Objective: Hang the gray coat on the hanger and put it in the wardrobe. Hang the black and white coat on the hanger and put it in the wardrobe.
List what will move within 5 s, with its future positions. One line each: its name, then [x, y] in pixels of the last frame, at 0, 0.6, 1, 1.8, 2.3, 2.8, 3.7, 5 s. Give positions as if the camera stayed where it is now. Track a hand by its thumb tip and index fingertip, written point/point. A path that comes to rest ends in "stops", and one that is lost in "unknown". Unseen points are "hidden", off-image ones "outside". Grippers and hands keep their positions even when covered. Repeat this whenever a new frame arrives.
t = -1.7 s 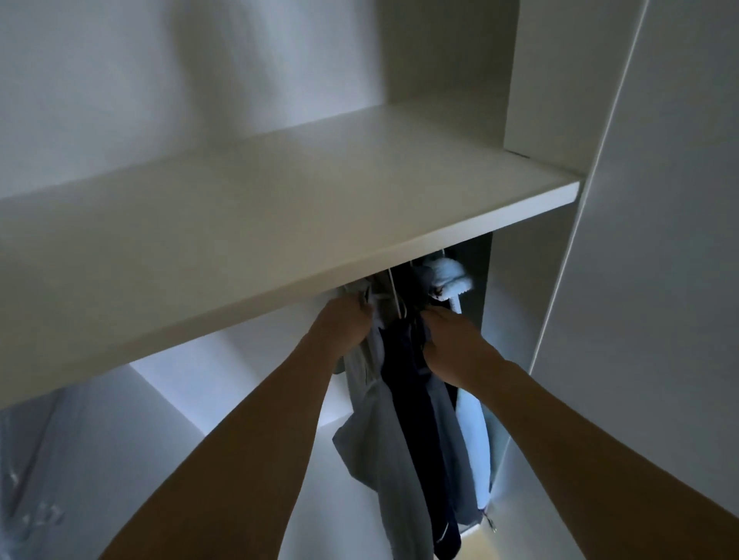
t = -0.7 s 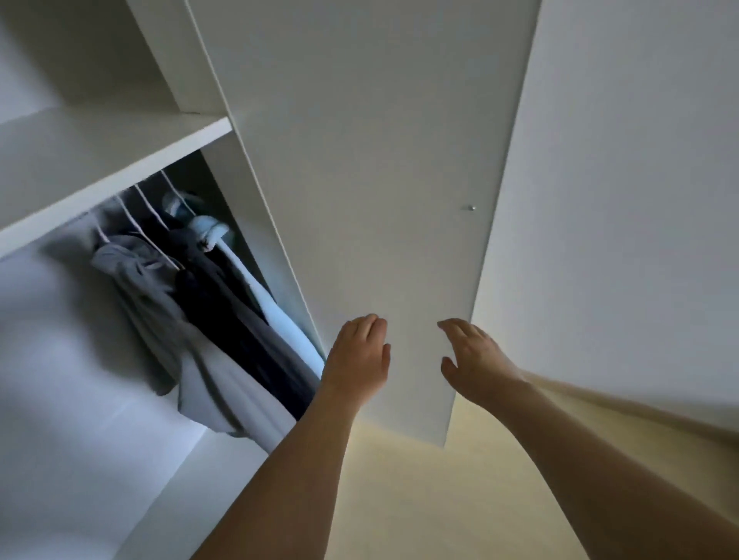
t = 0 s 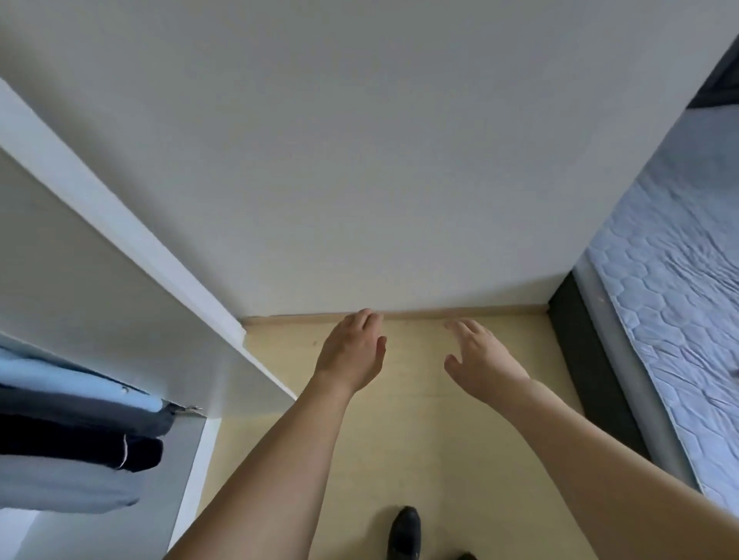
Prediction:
left hand: [382, 331]/[381, 311] [653, 373]/[639, 357] outside outside outside outside outside outside
right hand: [450, 352]/[446, 318] outside outside outside outside outside outside outside

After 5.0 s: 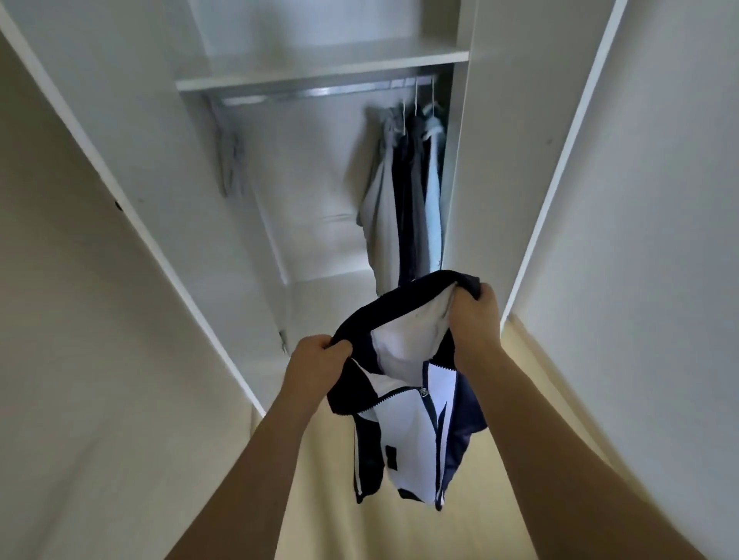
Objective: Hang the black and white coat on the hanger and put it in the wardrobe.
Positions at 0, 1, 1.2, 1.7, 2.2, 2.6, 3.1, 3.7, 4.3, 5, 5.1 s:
black and white coat: [406, 393] [328, 227] [321, 218] [313, 213] [314, 212] [318, 217] [329, 219] [327, 215] [303, 211] [321, 193] [327, 186]
white wire hanger: hidden hidden hidden [238, 132] [242, 131] [246, 122] [269, 134] [261, 130] [268, 113] [285, 120] [290, 113]
left hand: [347, 347]/[333, 358] [254, 161]/[253, 168] [242, 154]/[233, 155] [239, 147]/[237, 149] [240, 143]/[244, 146] [241, 128]/[249, 132] [258, 149]/[267, 154] [243, 133]/[253, 143] [249, 129]/[256, 140] [280, 161]/[265, 166] [278, 159]/[272, 171]
right hand: [460, 294]/[455, 283] [324, 132]/[324, 139] [314, 125]/[315, 132] [302, 132]/[302, 140] [304, 131]/[304, 137] [307, 138]/[306, 143] [317, 133]/[318, 140] [305, 122]/[306, 129] [273, 96]/[274, 107] [293, 81]/[296, 93] [300, 78]/[300, 86]

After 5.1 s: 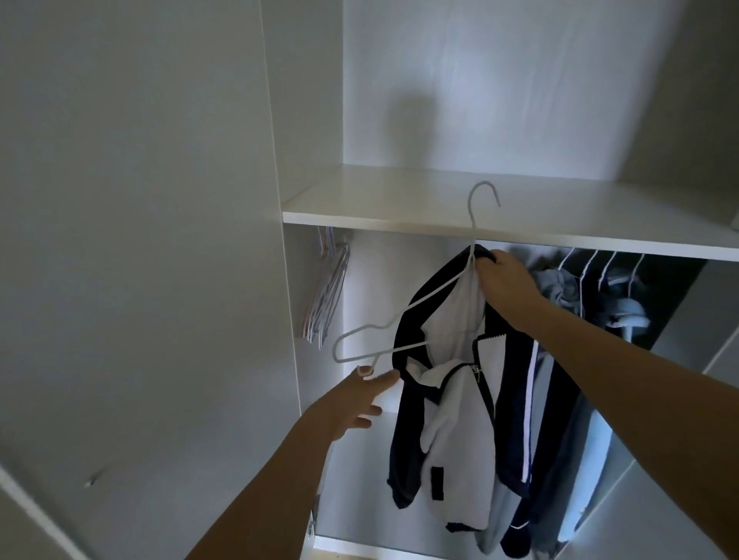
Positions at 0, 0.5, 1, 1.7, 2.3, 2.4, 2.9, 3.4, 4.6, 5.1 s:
black and white coat: [460, 398] [481, 402] [423, 398] [378, 410] [395, 441] [399, 439] [416, 441] [446, 435] [475, 398] [471, 396]
white wire hanger: [445, 306] [470, 300] [464, 272] [409, 287] [438, 321] [439, 321] [460, 315] [505, 298] [540, 276] [547, 280]
left hand: [400, 372]/[383, 370] [431, 359]/[439, 365] [349, 288]/[348, 305] [372, 324]/[364, 325] [379, 380]/[384, 377] [385, 385]/[367, 401] [436, 383]/[430, 399] [485, 349]/[501, 351] [529, 308]/[535, 311] [536, 316]/[542, 320]
right hand: [480, 257]/[478, 274] [510, 248]/[500, 262] [475, 275]/[487, 289] [430, 287]/[438, 305] [459, 307]/[459, 322] [465, 305]/[464, 322] [497, 320]/[492, 328] [554, 339]/[551, 327] [558, 283]/[549, 283] [550, 296]/[551, 296]

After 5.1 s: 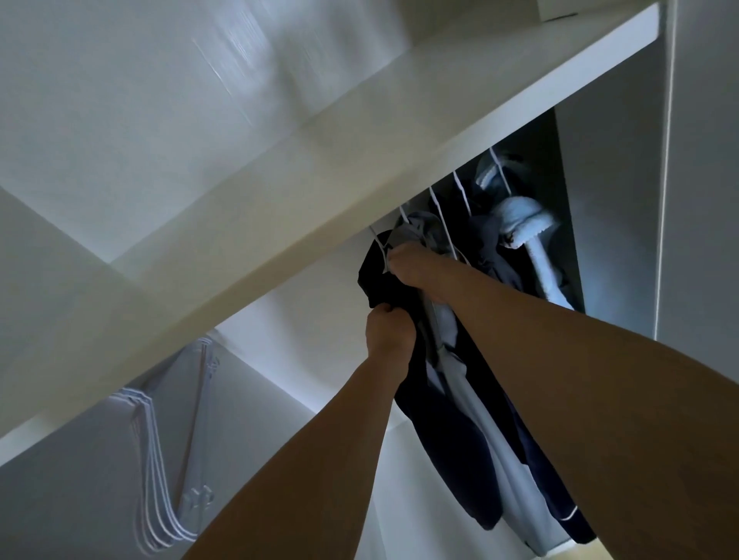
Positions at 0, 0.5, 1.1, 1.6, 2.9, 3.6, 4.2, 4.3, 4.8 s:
black and white coat: [433, 404] [435, 400] [440, 414] [406, 353] [406, 353] [406, 353] hidden hidden hidden
white wire hanger: [385, 256] [387, 256] [373, 264] [372, 271] [372, 271] hidden hidden hidden hidden
left hand: [397, 321]/[411, 316] [404, 314]/[409, 322] [414, 347]/[400, 335] [630, 424]/[585, 366] unknown
right hand: [403, 273]/[397, 281] [403, 264]/[399, 261] [488, 317]/[492, 317] outside unknown

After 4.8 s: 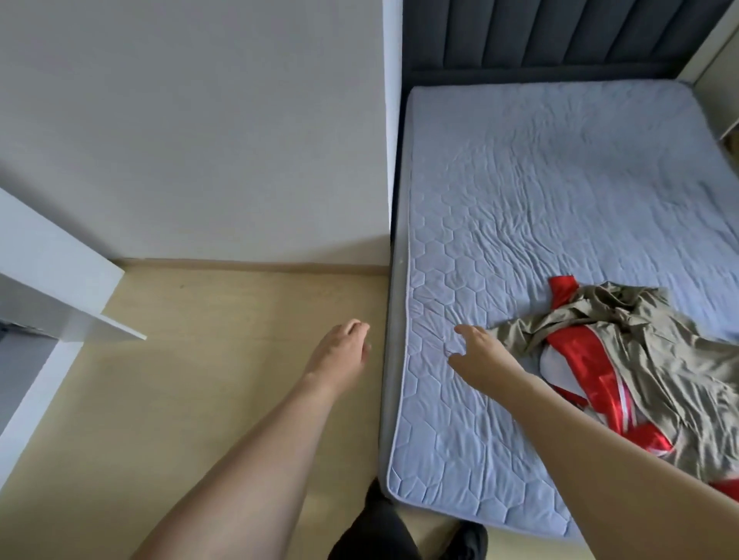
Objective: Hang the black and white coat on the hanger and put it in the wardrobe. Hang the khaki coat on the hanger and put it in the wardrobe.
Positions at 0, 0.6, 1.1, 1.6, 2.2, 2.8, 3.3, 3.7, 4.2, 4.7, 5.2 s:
khaki coat: [658, 364] [658, 364] [658, 364] [683, 375] [700, 388] [705, 388] [669, 388] outside [690, 430] outside outside
left hand: [364, 345]/[363, 334] [529, 352]/[518, 340] [662, 338]/[652, 331] [627, 338]/[615, 331] [621, 380]/[624, 387] [645, 352]/[647, 360] [614, 379]/[607, 381] [629, 344]/[640, 342] [505, 336]/[558, 305] outside outside
right hand: [452, 352]/[456, 326] [683, 389]/[671, 365] outside [679, 362]/[677, 364] [690, 392]/[692, 405] [695, 346]/[697, 350] [642, 352]/[632, 348] [687, 318]/[681, 314] [612, 301]/[576, 272] [188, 425]/[179, 385] outside

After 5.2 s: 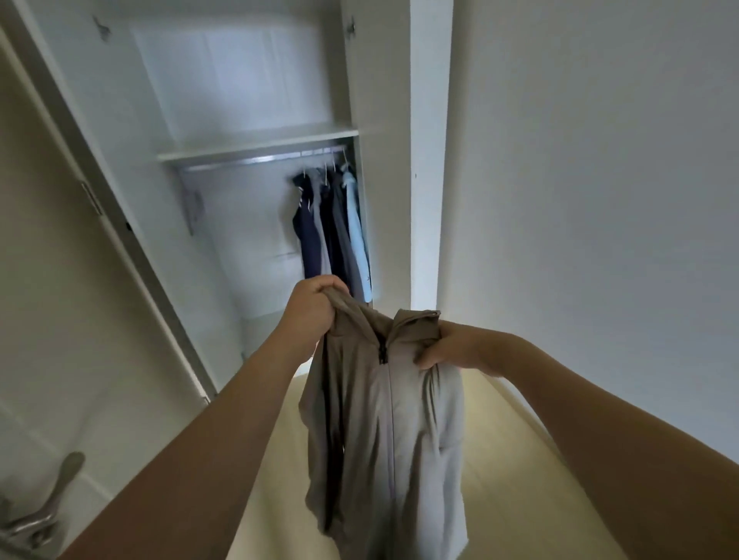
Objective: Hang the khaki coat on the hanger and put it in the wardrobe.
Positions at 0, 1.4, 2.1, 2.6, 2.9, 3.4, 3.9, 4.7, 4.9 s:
khaki coat: [387, 427] [276, 234] [246, 219] [246, 216] [249, 216] [255, 219] [267, 216] stops
white wire hanger: hidden hidden [194, 193] [195, 199] [198, 202] [205, 196] [218, 189] [217, 167] [214, 164]
left hand: [325, 303]/[350, 298] [242, 218]/[249, 217] [192, 201]/[188, 202] [189, 204]/[188, 206] [192, 201]/[189, 203] [195, 191]/[200, 194] [201, 190]/[207, 195] [197, 163]/[201, 171] [193, 161]/[198, 168]
right hand: [418, 368]/[406, 347] [273, 203]/[272, 205] [244, 196]/[242, 198] [243, 198]/[242, 200] [246, 201]/[243, 201] [252, 203]/[249, 199] [270, 193]/[265, 190] [268, 178]/[261, 174] [267, 177]/[259, 172]

